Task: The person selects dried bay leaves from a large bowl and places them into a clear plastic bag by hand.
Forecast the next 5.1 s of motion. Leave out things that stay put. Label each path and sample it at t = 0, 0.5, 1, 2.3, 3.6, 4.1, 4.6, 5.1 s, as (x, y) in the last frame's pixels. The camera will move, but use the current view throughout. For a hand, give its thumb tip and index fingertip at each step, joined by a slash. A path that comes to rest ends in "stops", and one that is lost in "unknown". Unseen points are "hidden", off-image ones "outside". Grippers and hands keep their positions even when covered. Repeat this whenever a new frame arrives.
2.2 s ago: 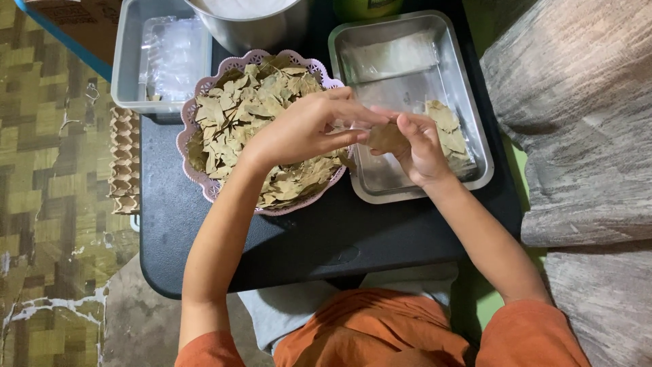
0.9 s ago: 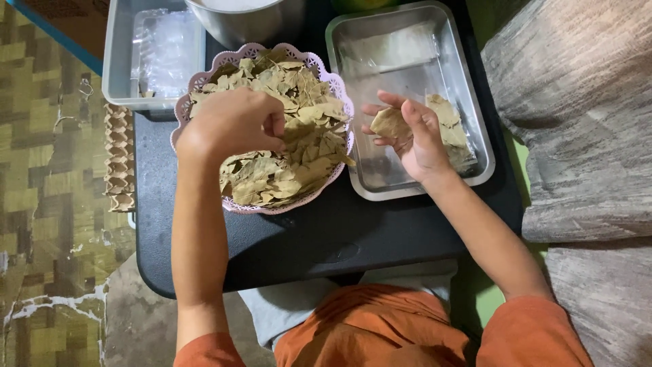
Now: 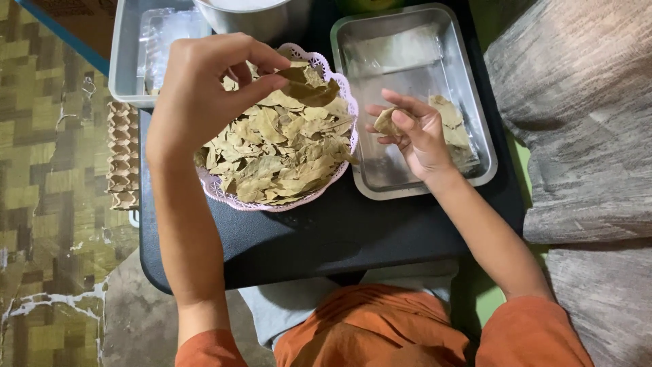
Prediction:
clear plastic bag with bay leaves: (388, 122) (387, 125) (387, 125) (392, 126) (395, 121) stops
torn dried bay leaf: (308, 87) (331, 98) (352, 95) (384, 101) (386, 89) (395, 100) (400, 102) (391, 98)
left hand: (285, 81)/(285, 67) (313, 101)/(315, 88) (338, 82)/(334, 79) (359, 105)/(368, 92) (365, 91)/(369, 88) (373, 115)/(374, 100) (376, 110)/(383, 94) (368, 98)/(374, 93)
right hand: (390, 117)/(385, 94) (389, 119)/(384, 97) (386, 124)/(385, 99) (390, 129)/(379, 105) (392, 119)/(398, 115) (390, 123)/(392, 108) (393, 123)/(391, 104) (410, 110)/(395, 104)

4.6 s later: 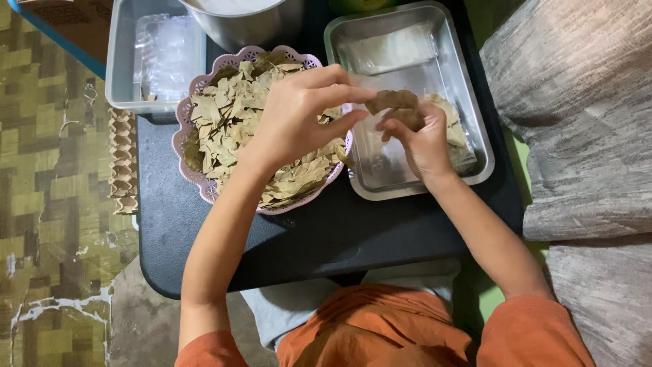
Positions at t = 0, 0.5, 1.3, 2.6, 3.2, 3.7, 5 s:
clear plastic bag with bay leaves: (394, 119) (391, 122) (389, 111) (385, 113) (383, 112) (383, 117) (382, 119)
torn dried bay leaf: (392, 100) (383, 97) (375, 84) (389, 87) (384, 87) (386, 94) (392, 97)
left hand: (367, 110)/(373, 93) (359, 98)/(365, 92) (352, 98)/(359, 85) (366, 112)/(376, 81) (357, 98)/(362, 81) (355, 95)/(375, 81) (358, 106)/(378, 77)
right hand: (387, 122)/(385, 102) (403, 108)/(388, 102) (391, 115)/(398, 84) (390, 114)/(400, 84) (392, 114)/(401, 92) (386, 121)/(395, 96) (386, 122)/(393, 97)

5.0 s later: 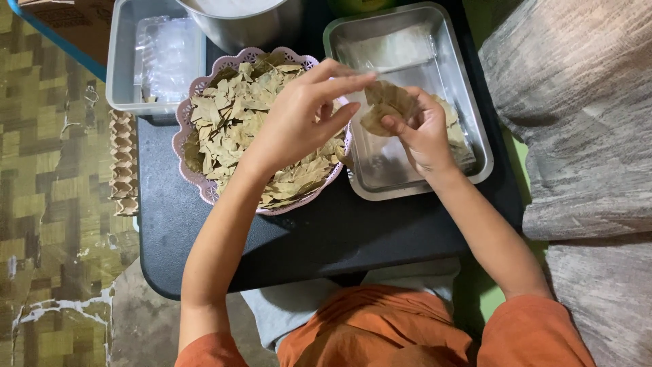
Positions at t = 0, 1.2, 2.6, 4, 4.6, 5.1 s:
torn dried bay leaf: (390, 97) (393, 103) (393, 98) (406, 98) (405, 97) (400, 100)
left hand: (356, 106)/(376, 76) (360, 114)/(372, 96) (357, 103)/(369, 86) (265, 99)/(261, 95) (279, 69)/(273, 72) (280, 73)/(279, 74)
right hand: (384, 121)/(392, 97) (376, 115)/(388, 91) (403, 103)/(381, 97) (391, 110)/(385, 102) (389, 112)/(382, 110) (384, 117)/(380, 105)

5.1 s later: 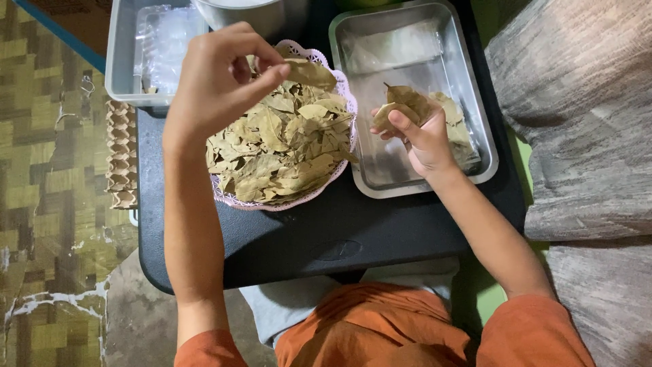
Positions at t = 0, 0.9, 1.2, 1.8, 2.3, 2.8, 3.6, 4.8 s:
long dried bay leaf: (309, 73) (352, 105) (359, 105) (361, 114) (374, 115) (386, 101) (388, 93) (391, 86)
left hand: (288, 68)/(287, 69) (335, 99)/(324, 102) (345, 100)/(331, 102) (342, 114)/(330, 116) (358, 121)/(345, 118) (367, 96)/(357, 96) (343, 73)/(364, 83) (270, 78)/(278, 74)
right hand: (391, 115)/(386, 103) (382, 128)/(383, 106) (380, 133)/(381, 115) (382, 135)/(381, 108) (389, 132)/(380, 114) (399, 129)/(375, 101) (401, 108)/(389, 100) (406, 102)/(392, 90)

